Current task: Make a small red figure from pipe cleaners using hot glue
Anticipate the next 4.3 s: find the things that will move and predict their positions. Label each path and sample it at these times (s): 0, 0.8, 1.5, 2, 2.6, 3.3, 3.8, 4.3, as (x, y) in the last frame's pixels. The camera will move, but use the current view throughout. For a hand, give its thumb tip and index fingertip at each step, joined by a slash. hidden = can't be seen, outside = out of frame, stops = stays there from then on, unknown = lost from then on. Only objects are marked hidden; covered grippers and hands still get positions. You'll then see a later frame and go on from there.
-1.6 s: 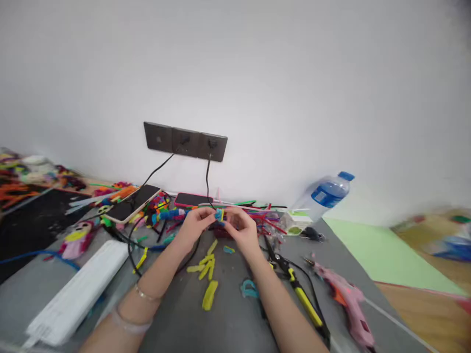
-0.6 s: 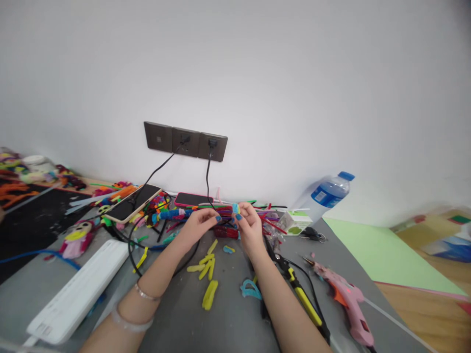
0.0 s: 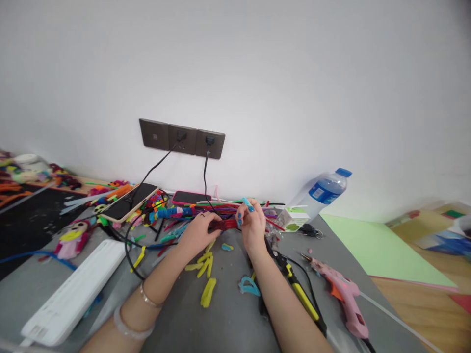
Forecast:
red pipe cleaner figure with blue tip: (224, 225) (219, 205) (219, 204) (219, 204) (218, 200) (217, 202) (213, 201) (221, 208)
small blue and yellow pipe cleaner piece: (247, 204) (228, 208) (222, 210) (221, 211) (218, 212) (216, 212) (208, 207) (215, 216)
left hand: (217, 231)/(222, 224) (219, 212)/(219, 207) (222, 213)/(212, 213) (217, 209)/(214, 208) (218, 209)/(211, 208) (217, 209)/(210, 209) (210, 202)/(213, 204) (216, 210)/(214, 214)
right hand: (247, 205)/(245, 206) (228, 214)/(231, 209) (223, 216)/(225, 209) (223, 218)/(224, 211) (221, 220)/(221, 212) (219, 219)/(220, 213) (225, 214)/(227, 205) (235, 210)/(227, 206)

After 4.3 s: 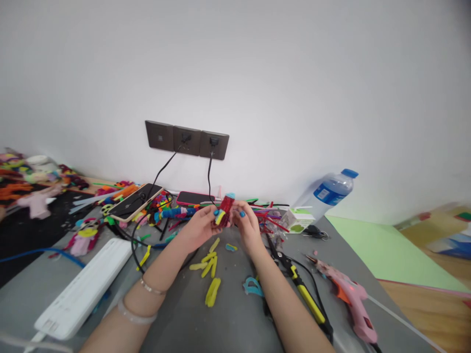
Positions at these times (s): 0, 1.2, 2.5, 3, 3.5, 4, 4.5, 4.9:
red pipe cleaner figure with blue tip: (225, 209) (228, 212) (218, 207) (217, 206) (209, 207) (217, 211) (210, 208) (204, 207)
small blue and yellow pipe cleaner piece: (219, 217) (228, 225) (223, 213) (237, 207) (224, 215) (222, 220) (218, 221) (218, 220)
left hand: (220, 211)/(218, 214) (229, 221)/(216, 221) (220, 209)/(211, 216) (214, 208)/(210, 206) (208, 200)/(212, 204) (220, 218)/(217, 206) (219, 211)/(208, 205) (203, 202)/(209, 198)
right hand: (239, 211)/(231, 206) (256, 202)/(243, 202) (224, 219)/(228, 211) (237, 211)/(238, 206) (223, 221)/(227, 216) (221, 226)/(223, 219) stops

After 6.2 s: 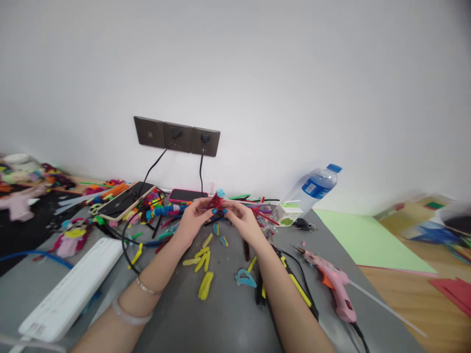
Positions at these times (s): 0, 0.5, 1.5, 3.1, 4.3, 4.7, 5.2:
red pipe cleaner figure with blue tip: (216, 201) (226, 205) (226, 206) (225, 204) (217, 198) stops
pink hot glue gun: (333, 278) (333, 278) (333, 278) hidden (255, 215) stops
left hand: (216, 209)/(213, 201) (220, 214)/(221, 204) (219, 215)/(221, 210) (219, 216)/(216, 204) (212, 210)/(208, 199) stops
right hand: (224, 210)/(220, 205) (230, 203)/(230, 205) (229, 209)/(226, 203) unknown

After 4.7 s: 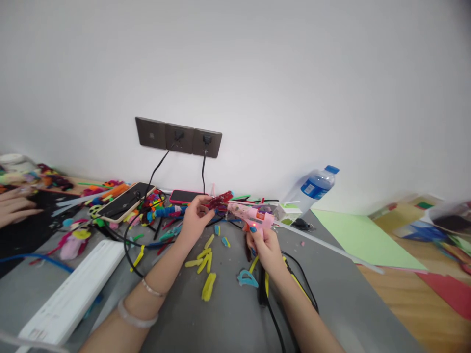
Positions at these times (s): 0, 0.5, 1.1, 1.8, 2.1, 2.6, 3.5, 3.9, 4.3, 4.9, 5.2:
pink hot glue gun: (257, 218) (256, 218) (252, 219) (256, 219) (254, 220) (286, 238) (348, 276) (342, 273) stops

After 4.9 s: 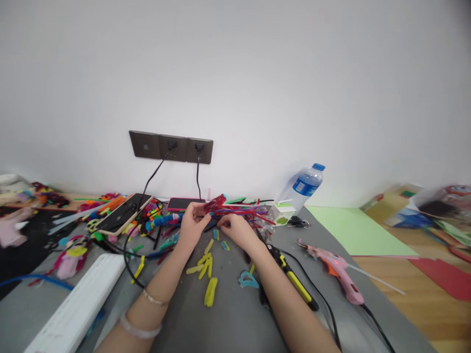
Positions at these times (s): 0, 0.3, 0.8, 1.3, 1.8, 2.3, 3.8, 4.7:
small blue and yellow pipe cleaner piece: (216, 234) (217, 234) (214, 234) (217, 219) (218, 216) (217, 217) (217, 220) (212, 216)
right hand: (223, 231)/(217, 230) (222, 240)/(217, 233) (216, 239)/(215, 233) (216, 222)/(221, 217) (217, 220)/(221, 218) (216, 219)/(219, 219) (213, 223)/(218, 224) (223, 211)/(220, 213)

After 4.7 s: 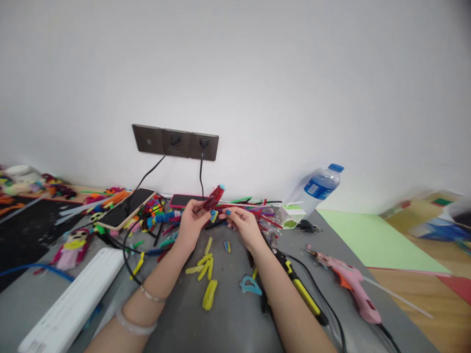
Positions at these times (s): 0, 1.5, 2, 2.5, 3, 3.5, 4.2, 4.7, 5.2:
red pipe cleaner figure with blue tip: (214, 198) (215, 198) (219, 201) (218, 200) (217, 199) (216, 207) stops
small blue and yellow pipe cleaner piece: (214, 216) (215, 217) (217, 220) (221, 219) (230, 211) (225, 214) (222, 215) (221, 213) (219, 212)
left hand: (213, 212)/(204, 207) (214, 212)/(205, 207) (217, 215)/(208, 208) (216, 212)/(208, 208) (215, 213)/(209, 210) (218, 218)/(211, 214) stops

